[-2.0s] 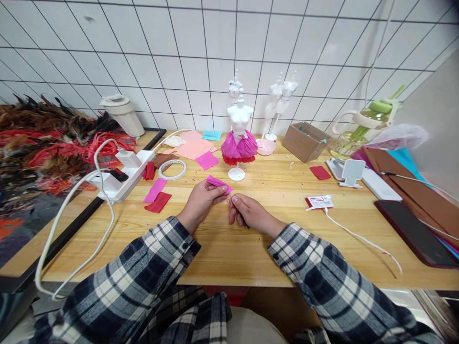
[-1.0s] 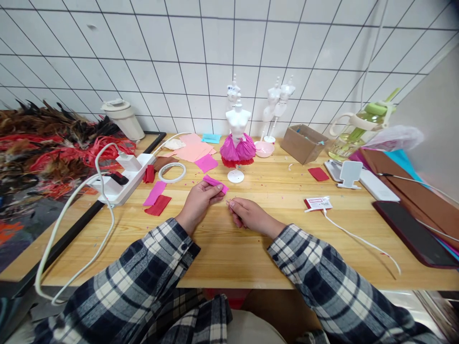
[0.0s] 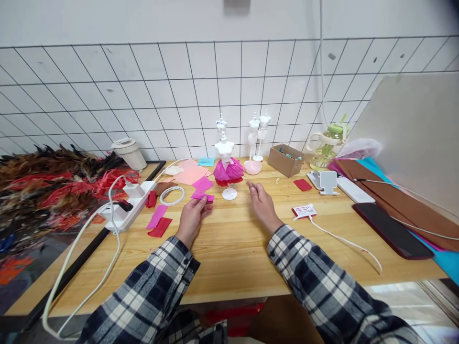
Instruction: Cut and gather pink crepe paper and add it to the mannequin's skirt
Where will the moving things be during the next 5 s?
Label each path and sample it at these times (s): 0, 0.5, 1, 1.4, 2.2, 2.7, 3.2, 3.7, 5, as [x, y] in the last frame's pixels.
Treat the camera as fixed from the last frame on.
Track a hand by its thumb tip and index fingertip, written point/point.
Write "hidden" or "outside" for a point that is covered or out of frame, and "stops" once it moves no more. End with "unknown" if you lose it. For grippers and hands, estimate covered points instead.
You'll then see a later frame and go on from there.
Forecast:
pink crepe paper piece: [202, 197] [225, 210] [228, 212] [229, 215] [230, 210] [233, 206] [235, 209] [228, 216] [213, 211]
black thread snips: [252, 189] [237, 196] [240, 199] [240, 199] [240, 199] [240, 199] [240, 199] [240, 199] [227, 211]
left hand: [208, 197]/[208, 198] [228, 214]/[225, 197] [231, 215]/[230, 210] [229, 210]/[227, 211] [229, 213]/[229, 208] [221, 206]/[222, 204] [222, 208]/[221, 204] [226, 212]/[224, 212] [211, 198]/[207, 198]
right hand: [248, 188]/[244, 187] [233, 205]/[230, 203] [228, 213]/[229, 217] [229, 214]/[229, 215] [234, 205]/[233, 207] [239, 200]/[238, 203] [233, 204]/[233, 206] [234, 206]/[232, 206] [235, 217]/[231, 222]

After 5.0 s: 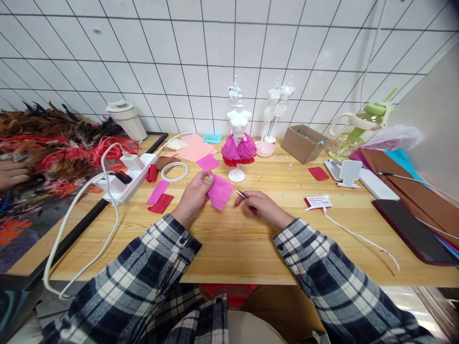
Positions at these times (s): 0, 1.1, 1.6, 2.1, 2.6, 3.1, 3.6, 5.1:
black thread snips: [243, 196] [242, 199] [242, 198] [242, 198] [242, 198] [241, 199] [242, 199] [251, 189]
right hand: [243, 201]/[237, 206] [239, 190]/[237, 210] [239, 191]/[240, 210] [240, 190]/[238, 210] [240, 190]/[236, 210] [238, 192]/[240, 210] [241, 189]/[241, 209] [246, 191]/[245, 190]

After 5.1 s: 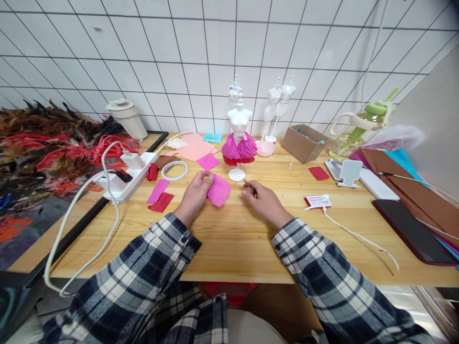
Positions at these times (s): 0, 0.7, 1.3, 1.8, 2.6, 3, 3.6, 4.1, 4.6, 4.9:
pink crepe paper piece: [219, 190] [213, 187] [223, 203] [225, 199] [226, 193] [236, 194] [235, 195] [235, 196] [235, 198] [236, 201]
black thread snips: [251, 188] [280, 168] [253, 176] [280, 173] [281, 180] stops
left hand: [216, 176]/[214, 177] [209, 174]/[209, 174] [227, 185]/[222, 179] [226, 187]/[223, 180] [226, 196]/[222, 181] [236, 209]/[235, 208] [232, 203]/[235, 206] stops
right hand: [246, 190]/[245, 189] [273, 170]/[266, 168] [261, 184]/[256, 172] [284, 177]/[281, 169] [226, 218]/[225, 209] [238, 205]/[237, 203] [239, 203]/[238, 204] stops

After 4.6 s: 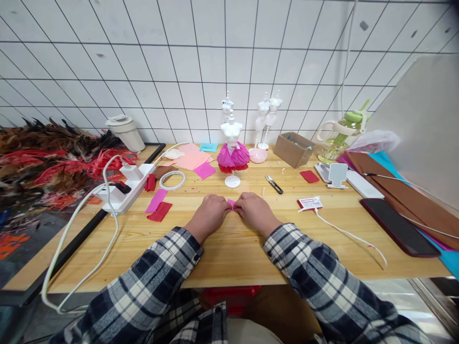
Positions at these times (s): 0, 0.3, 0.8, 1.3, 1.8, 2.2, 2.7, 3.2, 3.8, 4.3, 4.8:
pink crepe paper piece: [232, 204] [233, 206] [233, 208] [237, 207] [238, 206] [229, 193] [228, 193] [230, 199] [226, 208] [220, 204] [220, 206]
left hand: [231, 209]/[230, 212] [230, 209]/[229, 213] [230, 209]/[231, 212] [230, 208]/[229, 211] [232, 207]/[232, 211] [232, 196]/[232, 192] [231, 194]/[231, 191] [228, 198]/[232, 198] [231, 200]/[231, 201] [224, 196]/[224, 197] [225, 198]/[225, 200]
right hand: [236, 208]/[236, 211] [237, 208]/[236, 210] [238, 208]/[236, 210] [234, 209]/[231, 202] [236, 208]/[236, 208] [233, 197]/[233, 197] [232, 197]/[232, 198] [230, 199]/[232, 195] [232, 199]/[234, 200] [269, 188]/[260, 186] [266, 194]/[265, 195]

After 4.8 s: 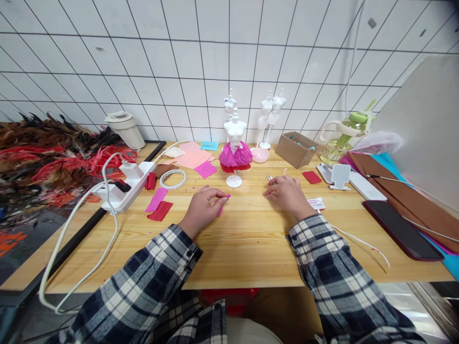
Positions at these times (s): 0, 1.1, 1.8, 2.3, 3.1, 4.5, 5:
pink crepe paper piece: [222, 206] [230, 210] [231, 209] [228, 206] [238, 216] [237, 213] [226, 211]
left hand: [227, 198]/[227, 200] [236, 199]/[234, 201] [235, 199]/[236, 200] [233, 196]/[234, 196] [235, 216]/[237, 218] [237, 215]/[236, 217] [234, 199]/[235, 203]
right hand: [268, 195]/[267, 196] [234, 201]/[234, 200] [236, 197]/[238, 199] [237, 197]/[236, 199] [240, 211]/[238, 213] [239, 210]/[238, 211] [236, 205]/[233, 207]

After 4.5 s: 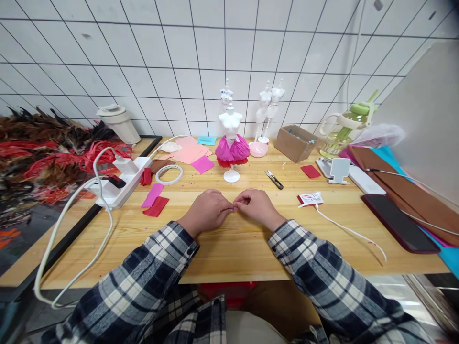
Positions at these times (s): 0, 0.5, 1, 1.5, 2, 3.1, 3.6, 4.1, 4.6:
pink crepe paper piece: [234, 208] [222, 207] [234, 210] [227, 206] [221, 207] [228, 201] [229, 203] [224, 202] [226, 205]
left hand: [233, 210]/[233, 212] [230, 195]/[231, 198] [232, 210]/[235, 212] [228, 209]/[226, 212] [230, 196]/[229, 200] [231, 197]/[229, 198] [232, 197]/[230, 200] [227, 197]/[227, 199] [233, 198]/[233, 198]
right hand: [236, 205]/[235, 206] [232, 201]/[229, 202] [232, 209]/[234, 210] [234, 206]/[233, 209] [240, 190]/[234, 185] [240, 191]/[232, 186] [234, 195]/[236, 194] [233, 196]/[231, 192] [232, 198]/[236, 197]

